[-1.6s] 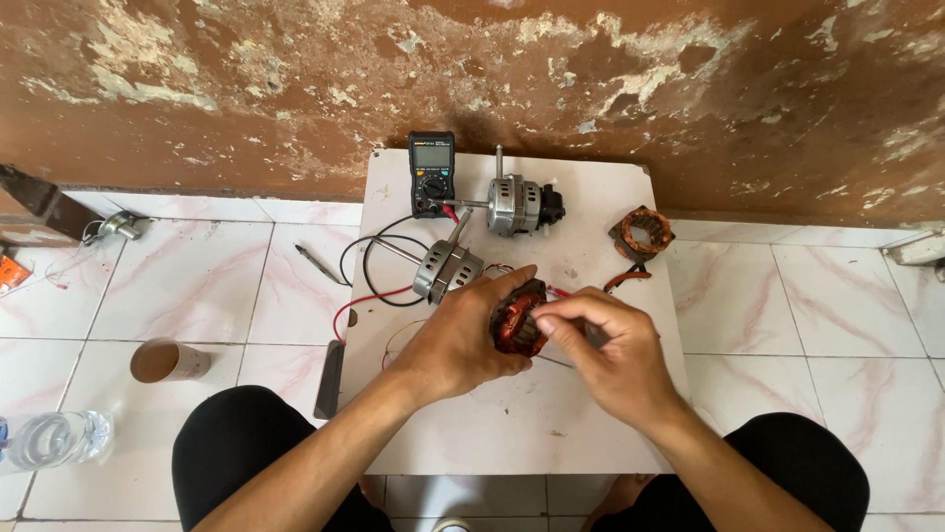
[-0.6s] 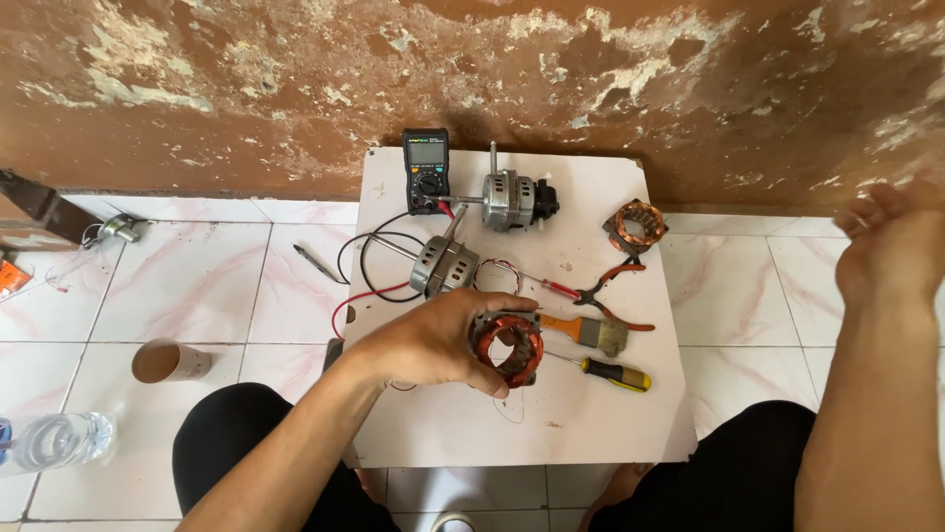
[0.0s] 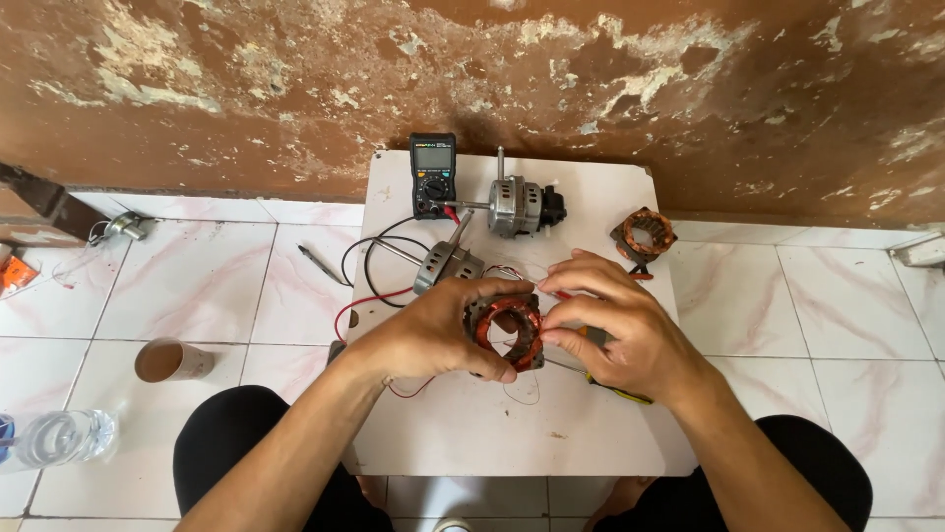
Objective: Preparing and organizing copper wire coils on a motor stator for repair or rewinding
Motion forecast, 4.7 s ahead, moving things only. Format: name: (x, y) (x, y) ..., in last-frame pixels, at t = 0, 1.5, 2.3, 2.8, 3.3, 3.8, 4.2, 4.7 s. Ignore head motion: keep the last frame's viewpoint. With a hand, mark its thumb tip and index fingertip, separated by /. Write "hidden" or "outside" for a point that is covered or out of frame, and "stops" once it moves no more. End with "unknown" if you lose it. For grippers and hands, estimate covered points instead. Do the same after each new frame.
motor stator with red copper coils: (506, 330) (553, 396) (555, 398) (550, 392) (489, 351) (488, 306) (505, 306) (517, 294)
thin copper wire strand: (524, 387) (531, 299) (539, 288) (550, 278) (662, 252) (780, 225) (748, 233) (566, 298)
left hand: (518, 388)/(529, 293) (538, 444)/(581, 372) (560, 458)/(593, 370) (566, 399)/(589, 350) (500, 359)/(534, 306) (489, 338)/(510, 259) (497, 339)/(519, 258) (512, 287)/(529, 239)
right hand: (545, 329)/(543, 325) (536, 273)/(550, 281) (544, 255)/(546, 258) (565, 246)/(578, 243) (737, 207)/(777, 240) (902, 183)/(803, 210) (619, 348)/(630, 328) (603, 313)/(611, 295)

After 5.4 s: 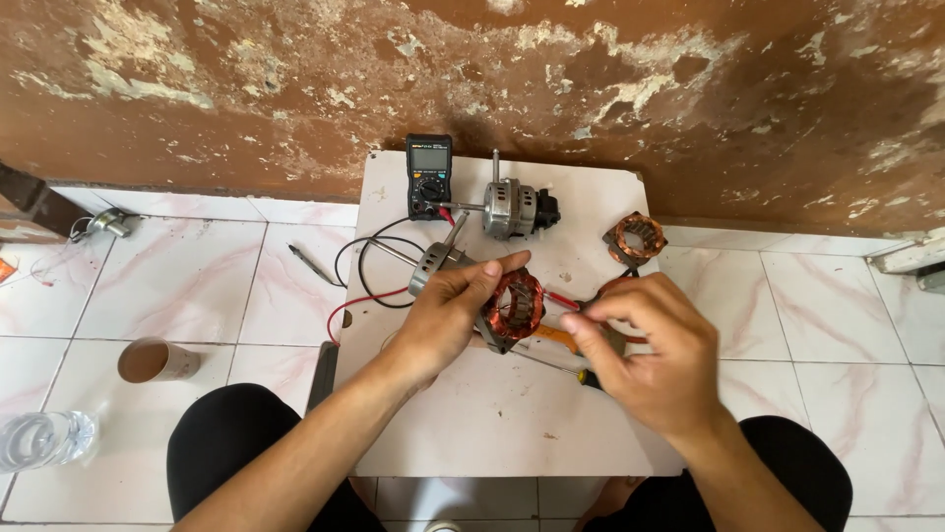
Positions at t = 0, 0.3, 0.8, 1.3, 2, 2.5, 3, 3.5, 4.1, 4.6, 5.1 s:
motor stator with red copper coils: (512, 309) (517, 340) (523, 347) (515, 292) (486, 276) (487, 279) (509, 303) (518, 316) (518, 319) stops
thin copper wire strand: (561, 257) (561, 239) (559, 263) (580, 306) hidden hidden hidden hidden hidden hidden hidden
left hand: (496, 261)/(522, 259) (521, 291)/(544, 285) (531, 304)/(545, 322) (532, 337)/(524, 228) (502, 319)/(474, 231) (500, 325)/(476, 235) (520, 354)/(508, 257) (525, 366)/(522, 273) (529, 372)/(526, 277) (528, 370)/(524, 276) (530, 379)/(529, 283)
right hand: (570, 310)/(587, 322) (533, 308)/(527, 300) (531, 326)/(532, 321) (613, 283)/(619, 283) (812, 232)/(792, 224) (933, 230)/(913, 262) (554, 326)/(553, 324) stops

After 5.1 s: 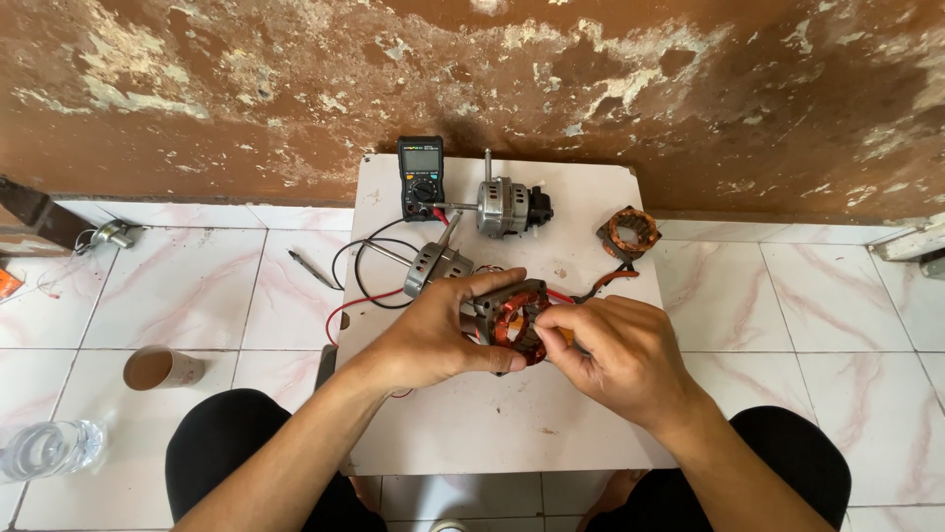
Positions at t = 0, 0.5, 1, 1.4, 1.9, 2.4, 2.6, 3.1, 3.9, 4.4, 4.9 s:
motor stator with red copper coils: (514, 324) (512, 327) (506, 329) (503, 329) (502, 334) (499, 400) (495, 415) (498, 411) (495, 372) (514, 317) (513, 268)
thin copper wire strand: hidden (602, 424) hidden hidden hidden (705, 285) (698, 292) (650, 302) (526, 329) (534, 315) (543, 301)
left hand: (525, 376)/(523, 281) (526, 379)/(522, 291) (518, 385)/(517, 299) (508, 371)/(505, 291) (504, 378)/(507, 294) (471, 436)/(522, 376) (480, 429)/(519, 398) (470, 410)/(536, 394) (517, 357)/(524, 350) (525, 319)/(519, 274) (504, 279)/(500, 238)
right hand: (548, 316)/(544, 320) (535, 321)/(533, 321) (518, 343)/(504, 340) (533, 350)/(530, 342) (609, 279)/(601, 272) (885, 191)/(876, 189) (895, 193)/(887, 184) (775, 182)/(790, 177) (541, 318)/(541, 323) (567, 292)/(559, 298) (575, 277)/(566, 286)

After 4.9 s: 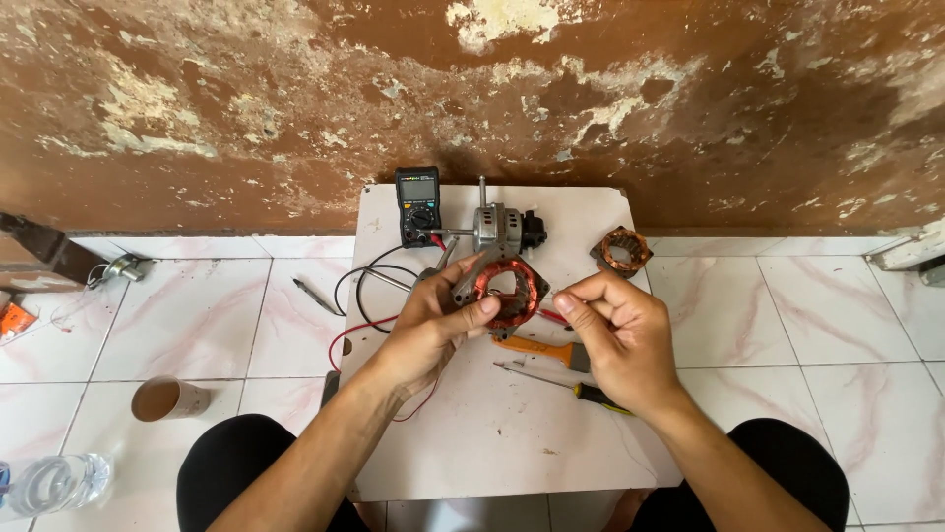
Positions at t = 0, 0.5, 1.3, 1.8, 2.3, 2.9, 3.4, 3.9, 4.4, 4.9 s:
motor stator with red copper coils: (505, 293) (511, 301) (512, 295) (508, 293) (516, 310) (482, 372) (479, 386) stops
thin copper wire strand: (534, 323) (541, 308) (517, 351) (511, 343) (556, 315) (506, 375) (509, 390) (509, 397) (506, 394) (514, 398)
left hand: (495, 303)/(492, 264) (505, 311)/(501, 251) (494, 293)/(495, 247) (486, 292)/(491, 250) (493, 319)/(497, 267) (461, 378)/(474, 331) (470, 384)/(467, 351) (479, 391)/(469, 358) (481, 400)/(467, 356) (488, 419)/(484, 366)
right hand: (562, 298)/(554, 307) (565, 308)/(561, 315) (539, 367)/(536, 363) (536, 369)/(533, 364) (573, 313)/(565, 305) (529, 381)/(520, 384) (524, 397)/(512, 398) (521, 402)/(511, 411) (524, 399)/(515, 403) (533, 401)/(520, 406)

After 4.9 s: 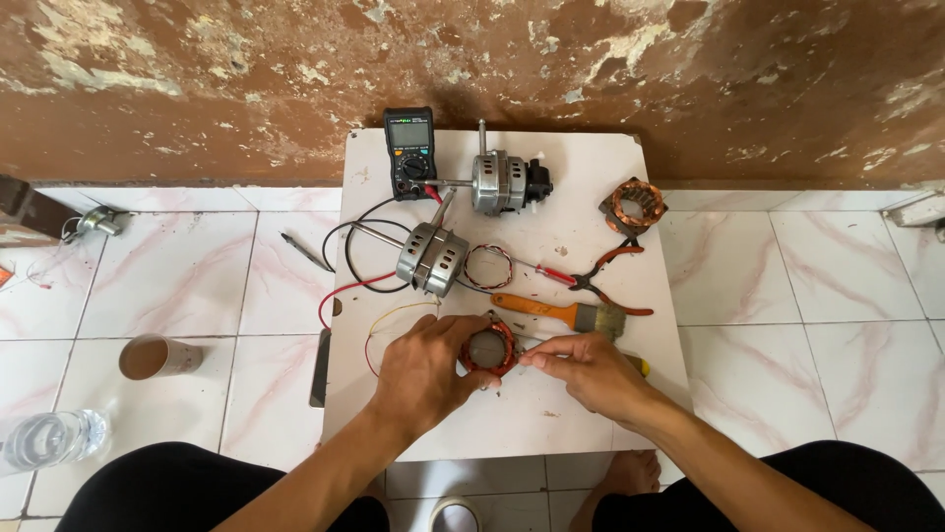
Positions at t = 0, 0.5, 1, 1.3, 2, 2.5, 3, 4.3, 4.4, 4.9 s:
thin copper wire strand: (519, 359) (528, 363) (650, 344) (673, 331) (736, 298) (732, 308) (746, 241) hidden hidden hidden
left hand: (491, 382)/(486, 327) (495, 386)/(479, 345) (497, 364)/(486, 328) (493, 343)/(501, 337) (470, 341)/(476, 340) (474, 346)/(474, 345) (475, 342)/(474, 342) (476, 349)/(483, 341) stops
right hand: (538, 363)/(525, 367) (555, 362)/(540, 374) (691, 348)/(690, 378) (798, 314)/(800, 358) (937, 253)/(940, 260) (865, 195)/(797, 237) (757, 261)/(730, 278) (619, 276)/(611, 269) (592, 292)/(577, 293) (545, 306)/(544, 318)

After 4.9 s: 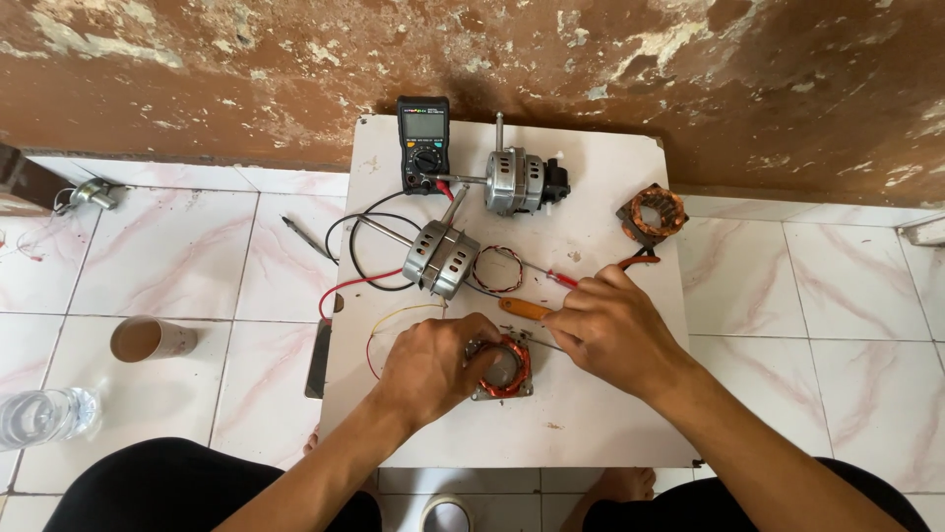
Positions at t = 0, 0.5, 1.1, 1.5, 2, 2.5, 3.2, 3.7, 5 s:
left hand: (484, 361)/(490, 345) (489, 358)/(500, 337) (490, 356)/(502, 339) (490, 356)/(505, 344) (486, 356)/(503, 345) (485, 355)/(492, 326) (487, 356)/(487, 340) (485, 355)/(485, 344) (480, 358)/(474, 321)
right hand: (557, 317)/(556, 329) (541, 313)/(558, 347) (536, 318)/(555, 349) (529, 320)/(542, 336) (523, 341)/(519, 338) (518, 328)/(535, 335) (513, 326)/(529, 341) (523, 337)/(523, 336) (494, 343)/(495, 341)

